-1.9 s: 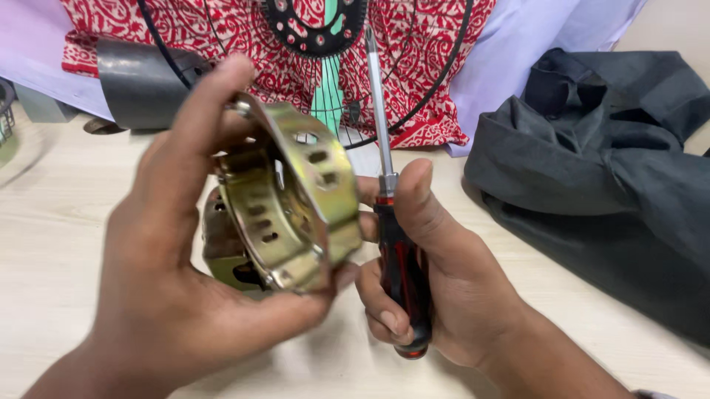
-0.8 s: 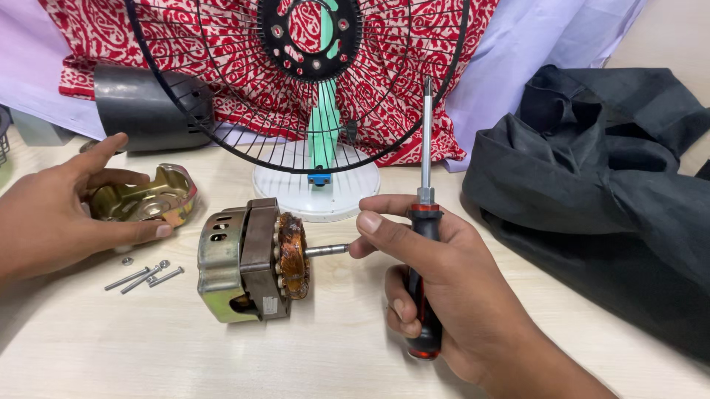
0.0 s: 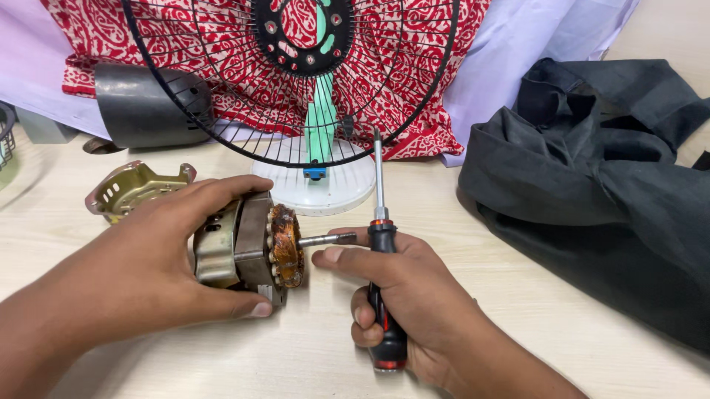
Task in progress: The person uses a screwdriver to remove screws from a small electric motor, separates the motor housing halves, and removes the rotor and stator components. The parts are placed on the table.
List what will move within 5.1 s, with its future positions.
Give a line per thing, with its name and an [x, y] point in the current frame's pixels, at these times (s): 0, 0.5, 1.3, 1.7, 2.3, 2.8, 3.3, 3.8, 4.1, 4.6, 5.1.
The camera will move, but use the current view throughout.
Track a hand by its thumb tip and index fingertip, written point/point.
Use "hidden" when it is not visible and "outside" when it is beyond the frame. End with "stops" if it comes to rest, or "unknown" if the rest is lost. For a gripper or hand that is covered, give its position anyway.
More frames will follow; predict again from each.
red and black screwdriver: [383, 244] [373, 246] [367, 257] [378, 260] [397, 245] [396, 263] [397, 270] [408, 226] [422, 200] [434, 191] [451, 190]
brass-colored motor housing half with bearing: [217, 246] [213, 242] [257, 265] [260, 264] [245, 251] [218, 216] [182, 213] [198, 203] [227, 206] [242, 202] [232, 206]
stator with copper windings: [267, 246] [268, 239] [306, 247] [316, 245] [339, 235] [355, 215] [355, 221] [338, 222] [380, 216] [397, 216] [396, 217]
silver rotor with shaft: [313, 241] [315, 228] [344, 244] [360, 236] [288, 245] [240, 215] [184, 198] [200, 195] [229, 202] [242, 199] [234, 202]
left hand: [268, 313]/[264, 179] [272, 291]/[259, 204] [281, 258]/[305, 226] [286, 265]/[300, 221] [266, 246]/[277, 213] [217, 199]/[230, 206] [159, 168]/[212, 184] [183, 177]/[209, 183] [215, 194]/[234, 192] [237, 213]/[233, 209] [211, 190]/[233, 191]
right hand: [328, 251]/[326, 248] [324, 235]/[322, 224] [293, 263]/[290, 277] [302, 263]/[294, 270] [338, 230]/[325, 241] [371, 198]/[355, 211] [369, 205]/[351, 221] [330, 230]/[343, 214] [366, 259]/[411, 158] [386, 256]/[421, 163] [374, 201]/[412, 167]

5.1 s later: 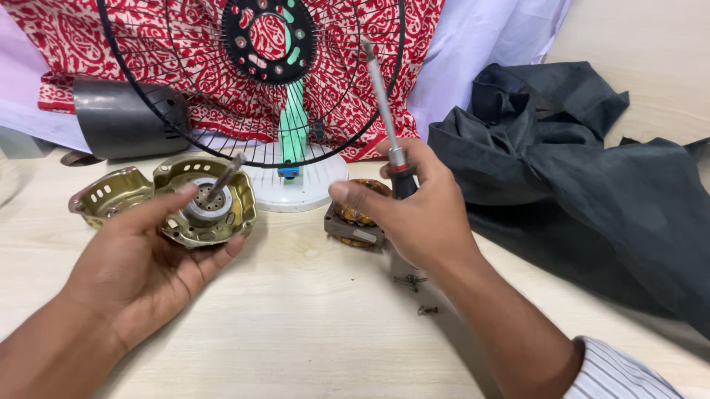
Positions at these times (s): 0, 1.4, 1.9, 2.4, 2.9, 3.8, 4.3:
red and black screwdriver: [402, 177] [341, 222] [325, 233] [326, 231] [335, 231] [351, 216] [356, 216]
brass-colored motor housing half with bearing: [205, 202] [198, 186] [198, 201] [191, 194] [174, 182] outside [74, 183]
silver rotor with shaft: [207, 199] [216, 194] [215, 205] [213, 203] [213, 202] [249, 184] [261, 186]
left hand: [185, 187]/[206, 189] [196, 187]/[219, 174] [190, 187]/[191, 192] [182, 170]/[199, 180] [158, 150]/[184, 155] outside/[2, 215] [37, 190]/[72, 196]
right hand: [334, 189]/[369, 160] [280, 241]/[284, 250] [280, 229]/[270, 264] [280, 231]/[278, 267] [288, 230]/[283, 263] [310, 211]/[300, 241] [314, 211]/[304, 240]

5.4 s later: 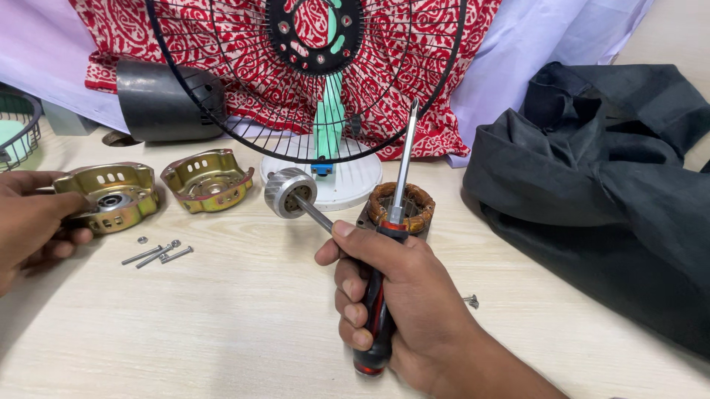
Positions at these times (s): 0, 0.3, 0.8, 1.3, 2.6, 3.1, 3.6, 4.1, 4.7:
red and black screwdriver: [392, 233] [390, 237] [398, 229] [408, 224] [360, 245] [329, 266] [326, 270] [329, 278] [329, 278]
brass-colored motor housing half with bearing: [108, 197] [114, 197] [96, 207] stops
silver rotor with shaft: [291, 193] [291, 199] [269, 190] [252, 221] [248, 246] [247, 249] [245, 252] [257, 251] [254, 253]
left hand: [83, 203]/[64, 188] [85, 193]/[59, 186] [193, 147]/[218, 171] [255, 226]/[268, 192] [259, 279]/[271, 228] [254, 282]/[269, 227] [256, 289]/[271, 225] [244, 231]/[249, 207] [227, 231]/[233, 230]
right hand: [343, 228]/[333, 258] [340, 230]/[329, 259] [338, 229]/[330, 255] [343, 226]/[342, 242] [359, 260]/[343, 240] [346, 284]/[336, 250] [339, 282]/[335, 251] [299, 298]/[292, 280] [298, 316]/[278, 288]

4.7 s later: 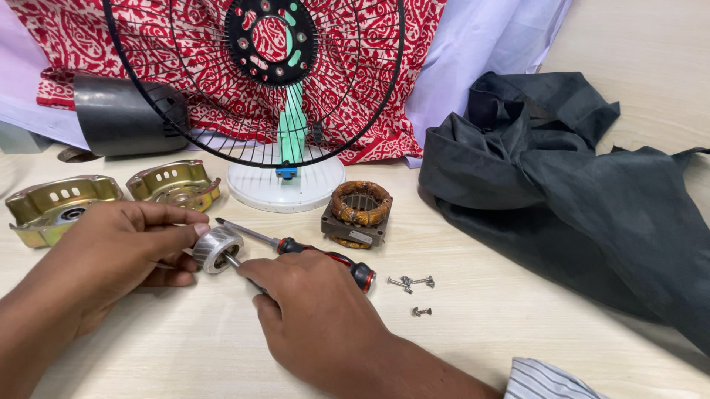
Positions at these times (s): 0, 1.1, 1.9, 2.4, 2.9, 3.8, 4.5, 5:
silver rotor with shaft: [219, 249] [209, 219] [221, 202] [189, 189] [194, 214] [63, 231] [45, 268] [53, 262]
left hand: [191, 233]/[197, 232] [174, 190]/[200, 175] [199, 189]/[238, 207] [166, 166]/[209, 186] [213, 208]/[202, 243] [94, 238]/[68, 256] [81, 266]/[35, 284] [16, 224]/[21, 260]
right hand: [263, 301]/[243, 277] [238, 284]/[240, 304] [252, 251]/[243, 286] [248, 273]/[232, 300] [216, 325]/[221, 342] [184, 344]/[217, 340] [100, 363]/[121, 343] [102, 359]/[121, 342]

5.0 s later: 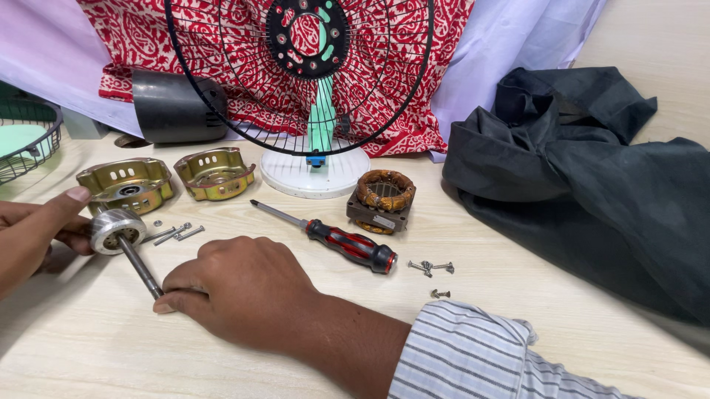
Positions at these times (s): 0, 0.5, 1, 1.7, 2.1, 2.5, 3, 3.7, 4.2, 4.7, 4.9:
red and black screwdriver: [325, 233] [325, 233] [325, 233] [325, 233] [325, 233] [325, 233] [332, 231] [392, 183] [385, 183] [394, 172] [394, 173]
stator with copper windings: [382, 201] [382, 201] [382, 201] [384, 180] [346, 215] [340, 213] [263, 164] [270, 174] [288, 219] [286, 213] [286, 213]
right hand: [158, 312]/[172, 302] [244, 272]/[240, 246] [389, 219]/[440, 144] [378, 224]/[412, 138] [355, 258]/[357, 165] [352, 260]/[348, 163] [337, 265]/[353, 206] [402, 203]/[405, 178] [408, 189]/[398, 184] [421, 179]/[402, 173] [420, 178]/[403, 174]

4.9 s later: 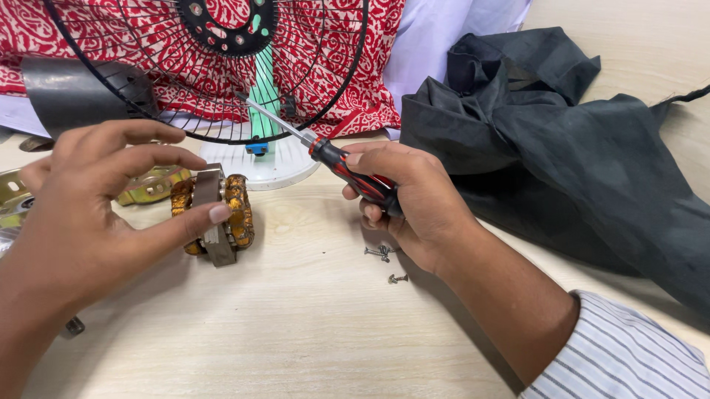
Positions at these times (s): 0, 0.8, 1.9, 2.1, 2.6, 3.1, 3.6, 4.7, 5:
red and black screwdriver: [331, 156] [323, 164] [308, 167] [310, 165] [302, 152] [388, 112] [383, 169] [426, 173] [433, 192]
stator with copper windings: [212, 215] [221, 210] stops
left hand: [216, 224]/[194, 176] [201, 213]/[203, 176] [208, 232]/[206, 199] [163, 187]/[160, 159] [34, 151]/[35, 147] [15, 169]/[19, 167] [38, 170]/[43, 169] [336, 273]/[336, 245] [373, 264]/[373, 214]
right hand: [359, 160]/[342, 156] [353, 173]/[337, 168] [345, 171]/[331, 172] [350, 167]/[335, 170] [350, 143]/[342, 174] [404, 146]/[392, 148] [399, 189]/[395, 192] [421, 207]/[420, 187] [421, 244]/[418, 210]

